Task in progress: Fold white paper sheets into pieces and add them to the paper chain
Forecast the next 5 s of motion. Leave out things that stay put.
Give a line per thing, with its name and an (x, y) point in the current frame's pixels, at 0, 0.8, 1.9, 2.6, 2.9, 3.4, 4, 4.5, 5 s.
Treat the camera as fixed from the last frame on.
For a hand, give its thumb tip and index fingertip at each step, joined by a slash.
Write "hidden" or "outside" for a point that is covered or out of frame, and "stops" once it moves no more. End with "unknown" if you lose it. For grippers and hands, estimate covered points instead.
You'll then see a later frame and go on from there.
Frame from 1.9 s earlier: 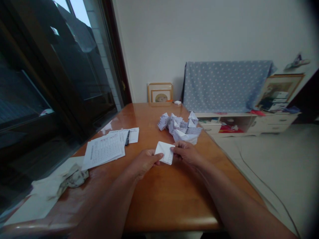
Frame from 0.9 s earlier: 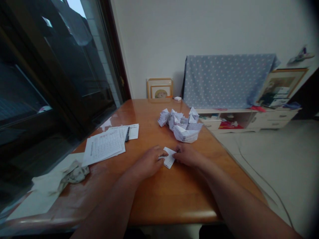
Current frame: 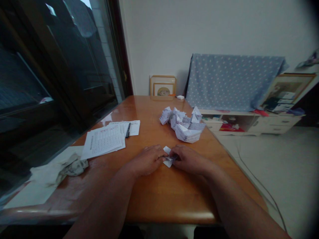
left hand: (165, 159)/(170, 158) (161, 155)/(160, 159) (159, 152)/(156, 155) (160, 154)/(168, 152) (159, 154)/(167, 152) stops
right hand: (175, 162)/(170, 160) (173, 154)/(175, 158) (173, 151)/(177, 155) (172, 151)/(178, 153) (176, 153)/(181, 154) (173, 153)/(172, 154) (171, 156)/(171, 157) (166, 156)/(170, 159) (164, 156)/(169, 158)

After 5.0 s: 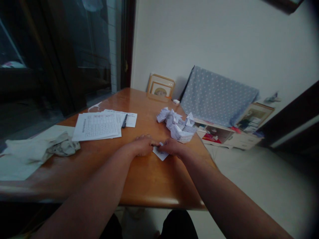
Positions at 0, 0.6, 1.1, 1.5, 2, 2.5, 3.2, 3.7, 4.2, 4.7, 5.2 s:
folded white printed paper: (160, 152) (160, 152) (161, 152) (162, 151) (162, 151) (161, 134) (166, 136) (163, 148) (163, 151) (163, 149) (161, 149)
left hand: (155, 147)/(160, 146) (155, 148)/(159, 149) (154, 148)/(158, 148) (154, 148)/(155, 147) (157, 147)/(156, 147) (158, 136)/(154, 130) (160, 139)/(158, 123) (155, 147)/(159, 147) (153, 154)/(159, 155) (160, 149)/(155, 155) (159, 149)/(152, 152)

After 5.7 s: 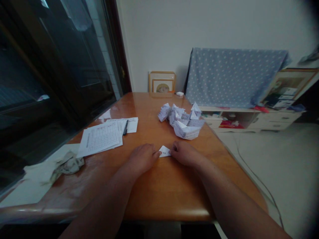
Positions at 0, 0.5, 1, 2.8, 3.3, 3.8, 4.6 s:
folded white printed paper: (164, 152) (165, 152) (166, 152) (159, 155) (157, 155) stops
left hand: (161, 152)/(154, 156) (159, 153)/(165, 150) stops
right hand: (172, 152)/(175, 154) (172, 149)/(174, 153) (174, 150)/(175, 152) (162, 156)/(166, 155) (159, 158)/(164, 160) (157, 159)/(163, 159) (157, 159)/(162, 159)

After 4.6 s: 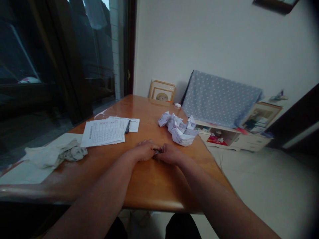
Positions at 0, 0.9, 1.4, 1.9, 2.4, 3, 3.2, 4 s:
folded white printed paper: (156, 154) (166, 153) (166, 148) (166, 144) stops
left hand: (157, 152)/(162, 153) (162, 154)/(164, 153) (164, 149)/(165, 152) (163, 148)/(164, 149) (163, 147)/(166, 145) (163, 143)/(164, 139) (161, 141)/(163, 139) (166, 139)/(165, 143)
right hand: (156, 158)/(161, 159) (174, 141)/(173, 146) (173, 142)/(173, 146) (166, 145)/(168, 152) (168, 146)/(168, 149) (169, 145)/(167, 144) (170, 143)/(169, 140) (167, 145)/(167, 149)

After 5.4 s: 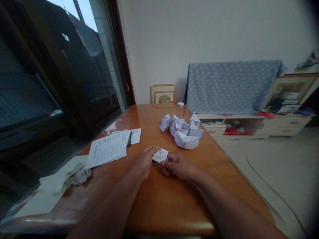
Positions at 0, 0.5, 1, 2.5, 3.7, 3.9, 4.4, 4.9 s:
folded white printed paper: (160, 155) (163, 150) (163, 151) (170, 159) (171, 152) (171, 153) (162, 149) (164, 150)
left hand: (160, 148)/(161, 152) (166, 152)/(167, 153) (168, 154)/(167, 155) (168, 152)/(170, 162) (170, 159)/(164, 144) (168, 164)/(169, 146) (162, 150)/(163, 151) (166, 153)/(165, 151)
right hand: (161, 163)/(163, 166) (164, 157)/(165, 161) (171, 152)/(167, 151) (170, 149)/(169, 154) (173, 145)/(176, 152) (172, 147)/(175, 153) (172, 145)/(170, 151) (167, 151)/(169, 158)

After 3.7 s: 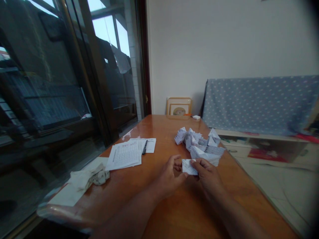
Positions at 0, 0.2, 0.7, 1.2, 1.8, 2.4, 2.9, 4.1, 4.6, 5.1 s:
folded white printed paper: (189, 167) (188, 168) (179, 162) (181, 164) (180, 172) (180, 174) (180, 172) (179, 161) stops
left hand: (188, 175)/(182, 158) (185, 180)/(187, 161) (180, 164)/(180, 165) (184, 167)/(183, 165) (182, 165)/(180, 168) (182, 166)/(181, 170) (182, 165)/(181, 167) (170, 154)/(167, 156) (168, 154)/(166, 155) (176, 158)/(173, 155)
right hand: (192, 160)/(194, 168) (190, 161)/(193, 169) (190, 159)/(188, 166) (184, 165)/(186, 174) (183, 168)/(187, 177) (183, 169)/(186, 176) (183, 167)/(185, 175) (192, 159)/(191, 164) stops

